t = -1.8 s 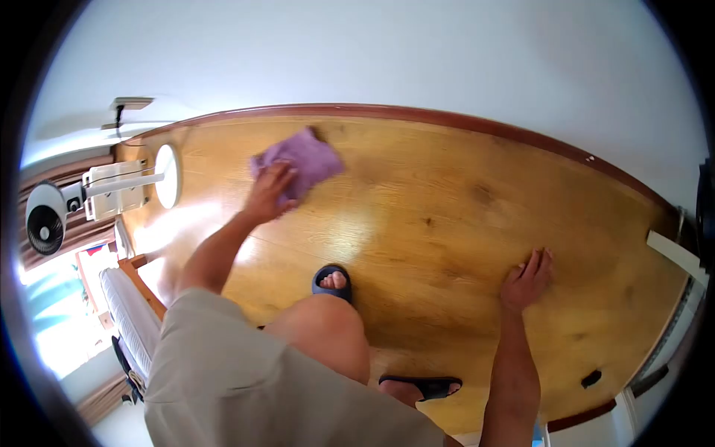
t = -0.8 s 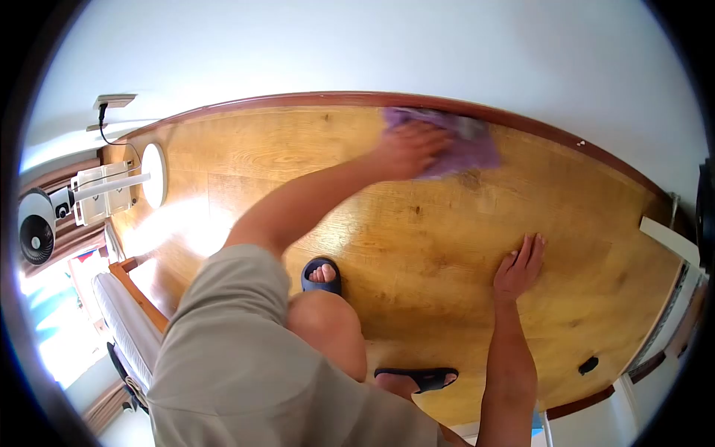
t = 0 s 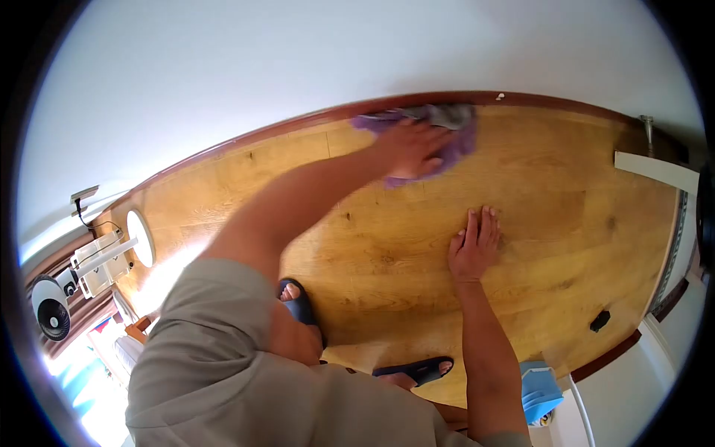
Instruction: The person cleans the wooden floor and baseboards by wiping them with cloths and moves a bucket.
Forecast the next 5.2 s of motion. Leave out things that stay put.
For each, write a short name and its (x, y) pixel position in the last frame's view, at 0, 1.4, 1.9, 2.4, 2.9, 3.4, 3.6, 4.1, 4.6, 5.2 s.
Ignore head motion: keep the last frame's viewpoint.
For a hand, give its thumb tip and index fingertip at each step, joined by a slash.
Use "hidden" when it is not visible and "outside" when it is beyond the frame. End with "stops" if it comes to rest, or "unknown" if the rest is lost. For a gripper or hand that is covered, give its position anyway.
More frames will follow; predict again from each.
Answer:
purple cloth: (422, 141) (447, 140) (364, 195) (206, 224) (304, 185) (297, 232) (285, 225) (303, 204) (314, 179) (316, 177)
left hand: (439, 163)/(450, 135) (464, 163)/(478, 131) (364, 229)/(379, 197) (210, 212)/(195, 216) (339, 205)/(320, 170) (304, 262)/(299, 233) (312, 243)/(304, 217) (326, 203)/(320, 180) (301, 167)/(321, 156) (303, 159)/(319, 142)

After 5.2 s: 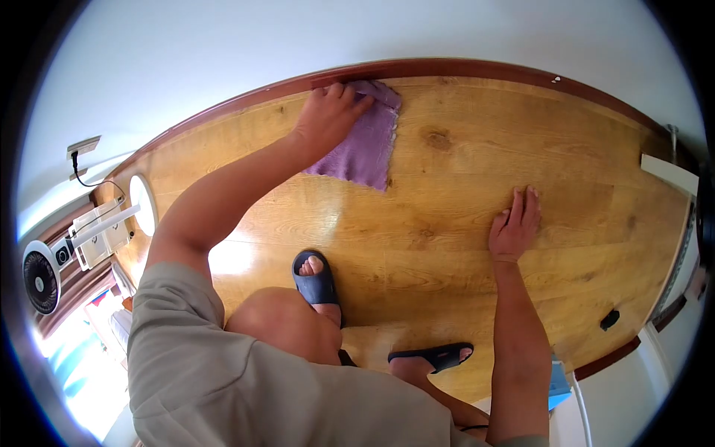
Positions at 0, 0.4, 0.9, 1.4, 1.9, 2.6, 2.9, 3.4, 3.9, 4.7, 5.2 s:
purple cloth: (360, 136) (359, 130) (356, 130) (358, 131) (359, 129) (362, 128) (362, 126) (369, 171) (376, 176) (351, 229) (400, 200)
left hand: (347, 115)/(366, 99) (350, 115)/(364, 99) (362, 114)/(360, 100) (346, 108)/(365, 90) (350, 127)/(372, 106) (346, 114)/(373, 93) (353, 123)/(372, 99) (376, 211)/(377, 181) (388, 234)/(380, 193) (344, 269)/(350, 240) (418, 222)/(415, 186)

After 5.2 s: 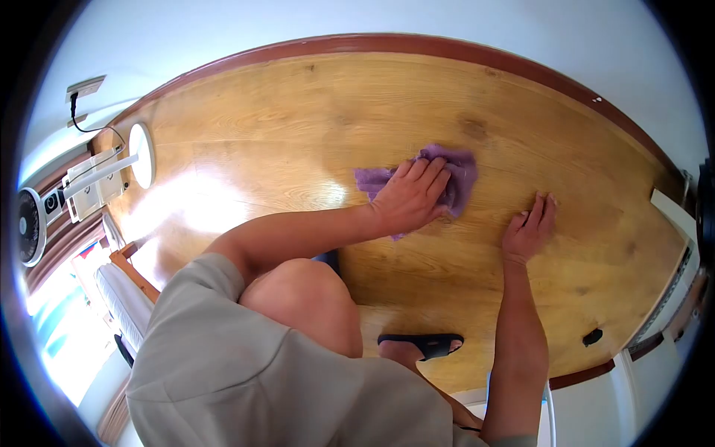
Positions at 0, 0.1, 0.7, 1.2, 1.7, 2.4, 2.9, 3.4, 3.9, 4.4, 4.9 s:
purple cloth: (427, 183) (423, 182) (362, 166) (403, 162) (362, 153) (321, 146) (367, 149) (477, 167) (303, 145) (275, 102) (282, 95)
left hand: (442, 209)/(445, 172) (435, 202)/(437, 167) (343, 174)/(339, 148) (430, 190)/(432, 161) (362, 172)/(357, 148) (303, 161)/(296, 142) (361, 172)/(368, 150) (483, 203)/(498, 178) (290, 165)/(288, 147) (270, 101)/(259, 78) (271, 80)/(271, 68)

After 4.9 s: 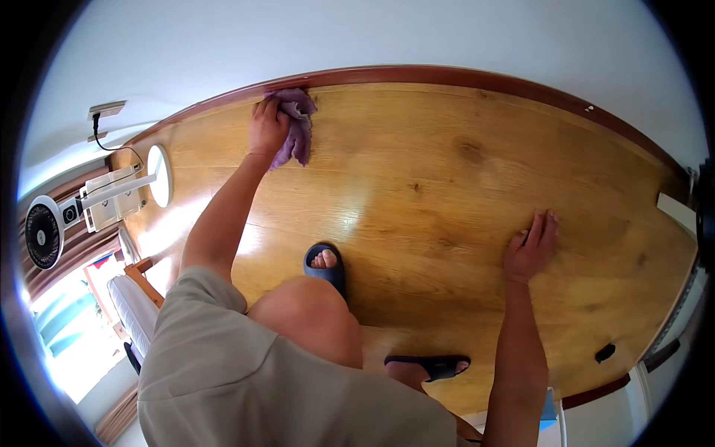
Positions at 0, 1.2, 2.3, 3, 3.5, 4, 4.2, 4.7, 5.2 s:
purple cloth: (289, 125) (530, 123) (543, 128) (439, 112) (562, 134) (554, 128) (560, 134) (486, 118) (306, 103)
left hand: (279, 111)/(279, 99) (557, 147)/(553, 139) (546, 145)/(545, 138) (450, 125)/(463, 105) (575, 154)/(575, 140) (575, 149)/(574, 136) (563, 147)/(565, 136) (466, 121)/(467, 110) (310, 120)/(303, 109)

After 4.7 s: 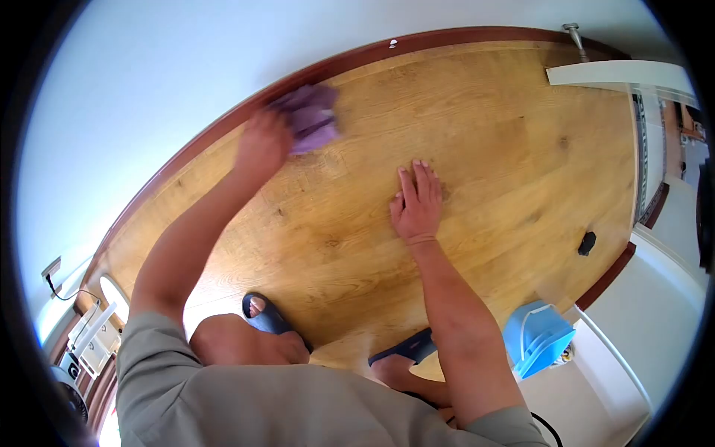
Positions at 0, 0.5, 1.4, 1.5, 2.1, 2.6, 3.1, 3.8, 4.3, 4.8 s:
purple cloth: (304, 118) (177, 189) (175, 191) (152, 213) (196, 176) (162, 203) (206, 168) (162, 273) (222, 225) (288, 132)
left hand: (286, 134)/(284, 123) (185, 201)/(178, 194) (178, 205)/(172, 194) (157, 225)/(150, 219) (211, 176)/(199, 166) (168, 203)/(155, 196) (224, 172)/(210, 159) (174, 280)/(164, 276) (247, 249)/(227, 223) (302, 163)/(297, 126)

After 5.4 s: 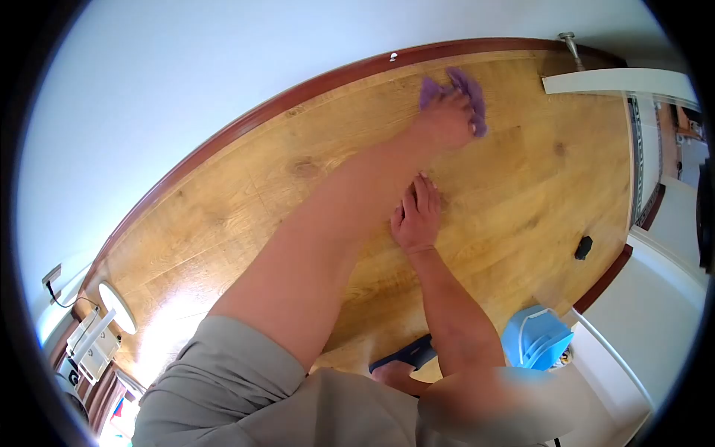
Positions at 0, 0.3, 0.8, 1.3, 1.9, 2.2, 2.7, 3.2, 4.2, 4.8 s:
purple cloth: (456, 101) (462, 161) (459, 159) (457, 134) (446, 107) (445, 107) (437, 107) (435, 104) stops
left hand: (468, 129)/(467, 109) (418, 147)/(418, 122) (382, 143)/(377, 114) stops
right hand: (401, 205)/(405, 180) (401, 206)/(405, 183) (477, 151)/(483, 148) (452, 85)/(453, 79) (401, 91)/(398, 81) (418, 87)/(414, 77) (394, 95)/(391, 87) (394, 95)/(393, 88) (399, 97)/(399, 91) (387, 95)/(387, 94)

